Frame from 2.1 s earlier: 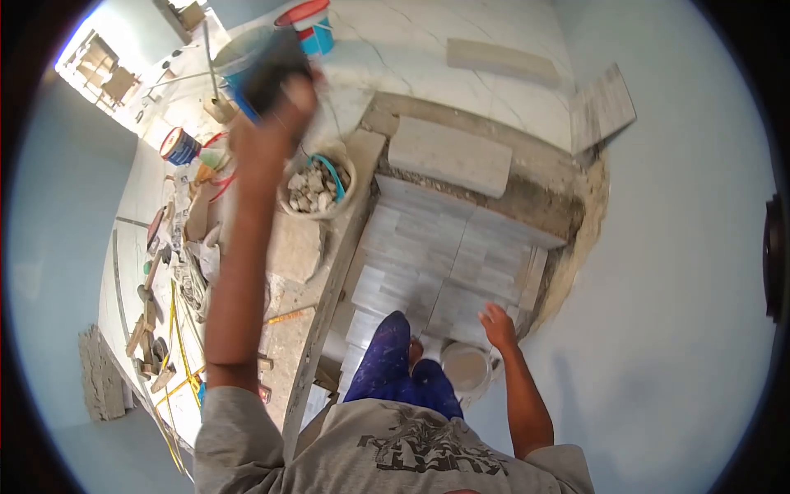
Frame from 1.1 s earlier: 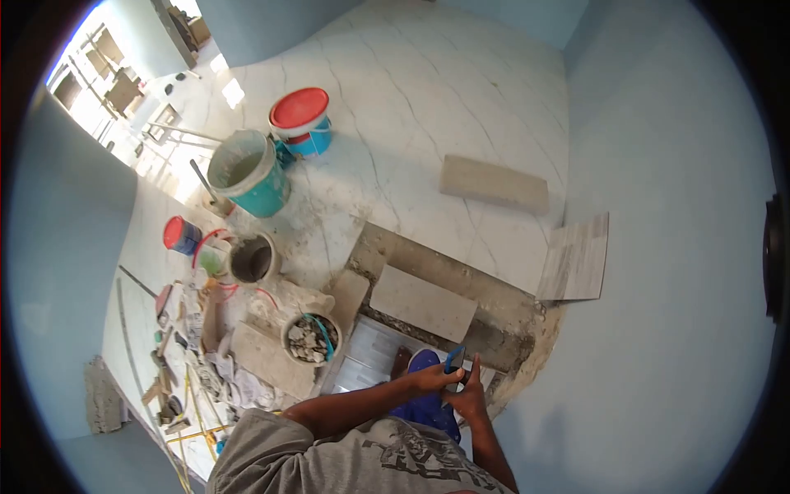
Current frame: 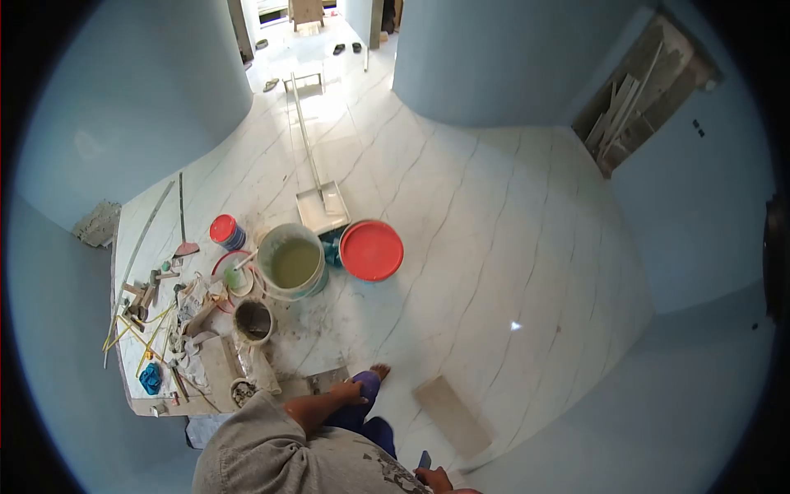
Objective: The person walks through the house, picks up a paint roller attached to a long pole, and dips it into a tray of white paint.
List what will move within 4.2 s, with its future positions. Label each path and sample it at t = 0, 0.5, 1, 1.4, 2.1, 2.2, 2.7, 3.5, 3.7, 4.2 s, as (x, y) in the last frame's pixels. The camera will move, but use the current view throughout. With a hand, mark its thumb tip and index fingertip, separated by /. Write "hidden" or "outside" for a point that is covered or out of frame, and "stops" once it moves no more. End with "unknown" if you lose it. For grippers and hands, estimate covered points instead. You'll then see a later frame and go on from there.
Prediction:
dark smartphone: (425, 463) (500, 336) (544, 216) (495, 132) (425, 48) (416, 42) (396, 27) (385, 8) (392, 7) (415, 9)
left hand: (366, 403)/(360, 381) (379, 288)/(364, 289) (416, 239)/(408, 248) (389, 131)/(381, 139) (354, 78)/(353, 85) (351, 81)/(350, 88) (327, 35)/(321, 40) (330, 22)/(327, 27) (335, 16)/(331, 20) outside
right hand: (415, 472)/(425, 470) (507, 390)/(515, 392) (541, 213)/(554, 211) (514, 166)/(524, 172) (423, 46)/(429, 46) (413, 40)/(421, 40) (391, 24)/(403, 31) (383, 6)/(393, 9) (389, 5)/(401, 8) (412, 6)/(422, 11)

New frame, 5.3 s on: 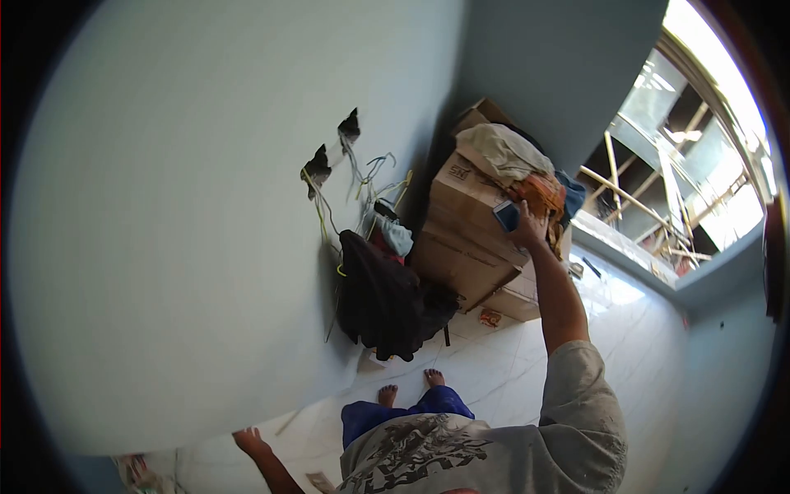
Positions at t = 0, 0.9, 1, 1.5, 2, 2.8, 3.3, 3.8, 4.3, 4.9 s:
paint roller on a long white pole: (217, 396) (217, 396) (217, 396) (217, 396) (217, 396) (217, 396) (170, 448) (169, 449) (127, 458) (130, 476)
left hand: (229, 426)/(232, 418) outside outside outside outside (173, 461)/(184, 473) (163, 452)/(173, 463) (165, 451)/(173, 461) (139, 455)/(147, 463) (139, 475)/(144, 477)
right hand: (510, 238)/(528, 199) (451, 322)/(451, 300) (416, 386)/(419, 373) (295, 442)/(306, 434) (182, 435)/(183, 428) (175, 404)/(170, 398) (173, 406)/(170, 401) (172, 412)/(172, 409) (123, 433)/(123, 427) (99, 450)/(100, 445)

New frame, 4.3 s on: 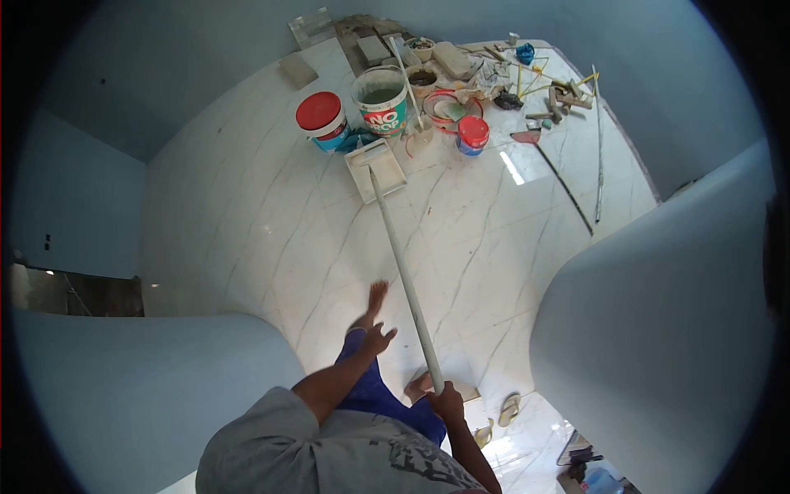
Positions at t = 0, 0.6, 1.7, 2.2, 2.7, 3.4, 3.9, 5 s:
paint roller on a long white pole: (406, 279) (379, 225) (382, 217) (379, 208) (377, 204) (375, 209) (375, 206) (375, 198)
left hand: (396, 331)/(380, 321) (386, 214)/(381, 217) (402, 235)/(401, 240) (397, 222)/(392, 230) (396, 216)/(392, 226) (394, 224)/(390, 229) (395, 218)/(392, 225) (399, 219)/(398, 230)
right hand: (431, 394)/(445, 388) (401, 373)/(418, 367) (420, 412)/(451, 408) (413, 378)/(446, 382) (414, 378)/(439, 386) (408, 387)/(439, 397) (411, 415)/(451, 426) (425, 390)/(441, 392)

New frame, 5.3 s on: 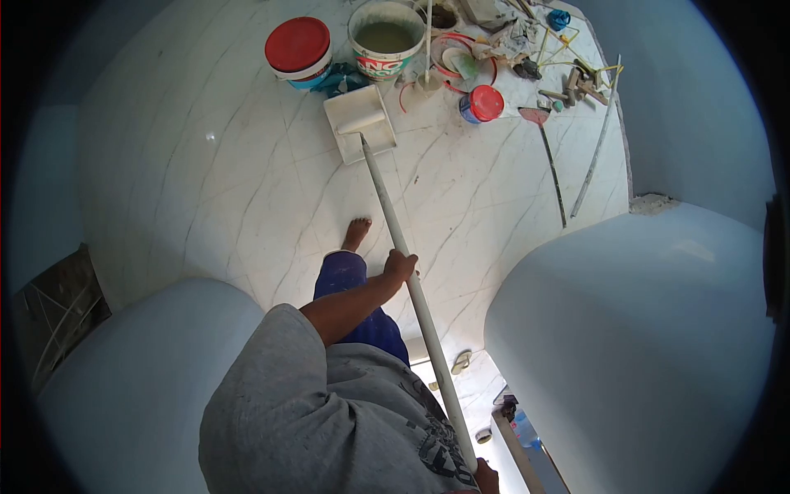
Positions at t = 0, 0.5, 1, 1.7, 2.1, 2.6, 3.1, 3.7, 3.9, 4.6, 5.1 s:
paint roller on a long white pole: (411, 282) (414, 291) (421, 302) (424, 310) (415, 293) (413, 289) (410, 280) (406, 284) (412, 299) (406, 286) (399, 280)
left hand: (413, 257)/(405, 259) (417, 270)/(410, 274) (423, 281)/(419, 285) (425, 286)/(421, 290) (418, 269)/(412, 272) (414, 266)/(408, 268) (414, 259)/(407, 261) (408, 262)/(402, 266) (413, 274)/(403, 276) (407, 263)/(404, 267) (407, 270)/(404, 271)
right hand: (465, 471)/(471, 467) (464, 472)/(472, 473) (473, 487)/(475, 488) outside/(482, 492) (464, 479)/(474, 478) (464, 479)/(472, 474) (460, 474)/(467, 472) (457, 470)/(464, 471) (458, 480)/(465, 478) (457, 464)/(463, 467) (417, 375)/(436, 360)

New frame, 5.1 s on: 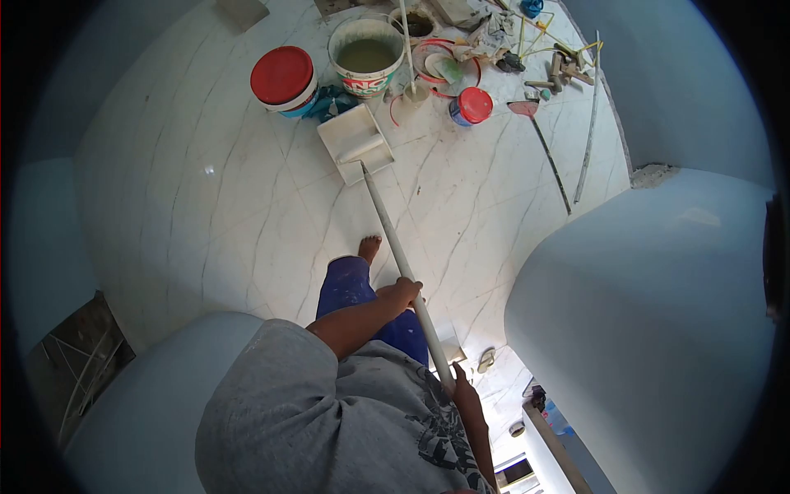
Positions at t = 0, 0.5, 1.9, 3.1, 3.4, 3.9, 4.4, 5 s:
paint roller on a long white pole: (415, 296) (412, 249) (372, 200) (376, 208) (376, 209) (370, 192) (371, 191) (385, 213)
left hand: (422, 284)/(419, 286) (405, 232)/(398, 235) (319, 145)/(318, 147) (319, 147)/(319, 149) (320, 146)/(319, 148) (338, 153)/(335, 155) (380, 200)/(380, 209) (392, 212)/(394, 221)
right hand: (442, 384)/(458, 368) (459, 359)/(470, 354) (362, 76)/(367, 76) (342, 132)/(342, 140) (354, 128)/(356, 128) (350, 124)/(349, 120) (354, 131)/(357, 129) (399, 174)/(398, 170)

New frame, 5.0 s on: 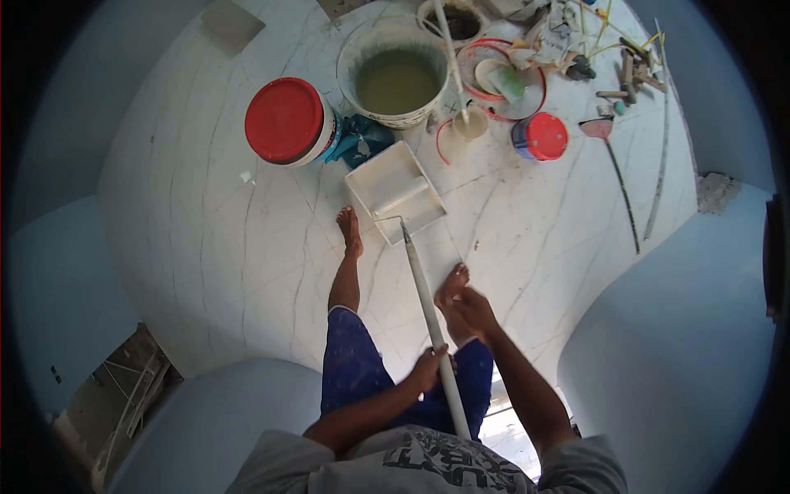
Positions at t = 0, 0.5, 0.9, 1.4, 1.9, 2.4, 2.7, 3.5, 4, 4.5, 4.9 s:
paint roller on a long white pole: (437, 343) (470, 405) (461, 430) (474, 434) (476, 435) (478, 447) (478, 450) (468, 419) (467, 432) (472, 431) (466, 426)
left hand: (445, 345)/(447, 352) (477, 377)/(470, 372) (468, 398)/(461, 392) (477, 400)/(470, 399) (483, 404)/(476, 401) (479, 415)/(477, 410) (483, 416)/(478, 415) (470, 377)/(462, 372) (471, 393)/(464, 390) stops
right hand: (455, 303)/(455, 291) (502, 493)/(496, 488) outside outside outside outside outside outside outside outside outside

